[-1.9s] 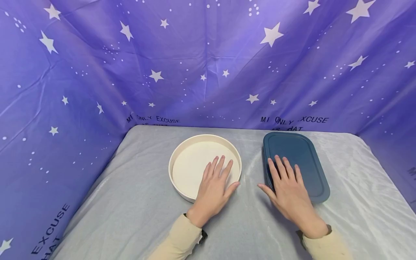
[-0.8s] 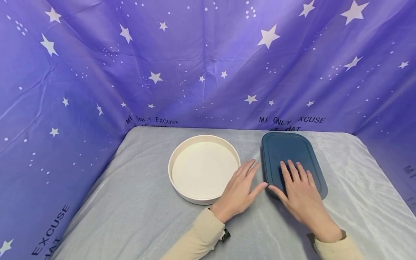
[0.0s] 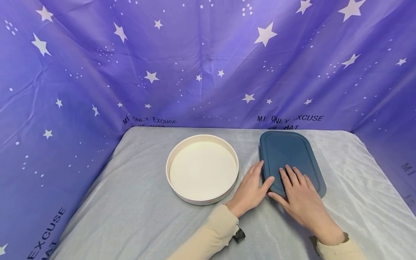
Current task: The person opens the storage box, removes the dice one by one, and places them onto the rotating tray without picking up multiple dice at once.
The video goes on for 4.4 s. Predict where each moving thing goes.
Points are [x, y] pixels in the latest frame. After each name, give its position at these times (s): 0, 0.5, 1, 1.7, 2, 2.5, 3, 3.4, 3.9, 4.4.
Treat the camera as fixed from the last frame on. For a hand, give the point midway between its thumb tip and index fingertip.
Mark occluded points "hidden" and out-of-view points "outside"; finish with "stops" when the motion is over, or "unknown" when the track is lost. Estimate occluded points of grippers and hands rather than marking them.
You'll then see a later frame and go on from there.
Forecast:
dark teal box lid: [292, 162] [292, 162] [292, 162] [291, 161] [293, 160] [295, 158] [298, 155] [303, 152] [310, 149] [320, 150]

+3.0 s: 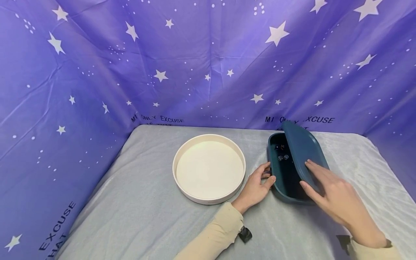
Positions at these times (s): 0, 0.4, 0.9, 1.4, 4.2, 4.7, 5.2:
dark teal box lid: [307, 157] [313, 154] [321, 152] [331, 153] hidden hidden hidden
right hand: [307, 173] [318, 171] [333, 170] [351, 165] unknown

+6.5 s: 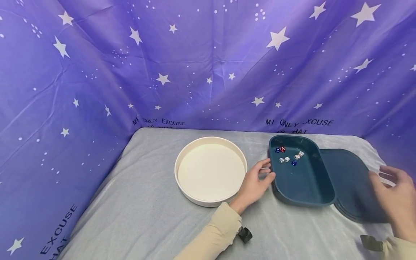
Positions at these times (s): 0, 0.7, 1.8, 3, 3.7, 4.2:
left hand: [276, 167] [261, 158] [204, 154] [176, 168] [178, 171] [178, 172]
right hand: [381, 170] [349, 153] [299, 145] [286, 156] [283, 160] [283, 163]

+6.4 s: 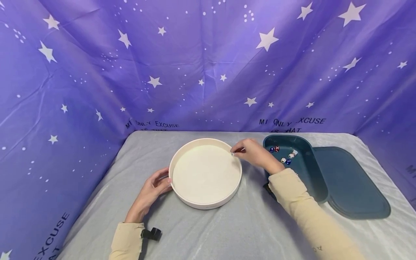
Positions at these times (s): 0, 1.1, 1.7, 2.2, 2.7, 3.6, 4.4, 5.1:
white die: [233, 154] [215, 162] stops
right hand: [236, 154] [218, 163] [220, 157] [228, 153] [241, 147] [265, 141] [277, 147] [284, 157]

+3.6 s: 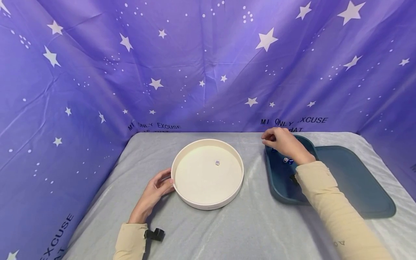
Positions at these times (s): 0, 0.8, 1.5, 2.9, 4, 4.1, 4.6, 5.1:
white die: [285, 160] [285, 160] [285, 160] [283, 154] [258, 148] [254, 148] [242, 151] [232, 157]
right hand: [266, 141] [279, 147] [286, 156] [286, 154] [261, 148] [258, 148] [245, 151] [235, 157]

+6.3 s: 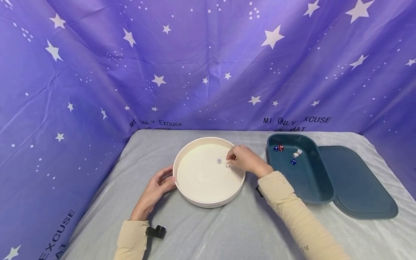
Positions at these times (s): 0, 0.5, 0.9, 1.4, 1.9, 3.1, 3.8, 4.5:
blue die: [293, 162] [293, 162] [293, 162] hidden hidden hidden [292, 161] [286, 154]
right hand: [231, 162] [239, 155] [248, 152] [261, 148] [276, 150] [294, 159] [296, 162] [289, 155]

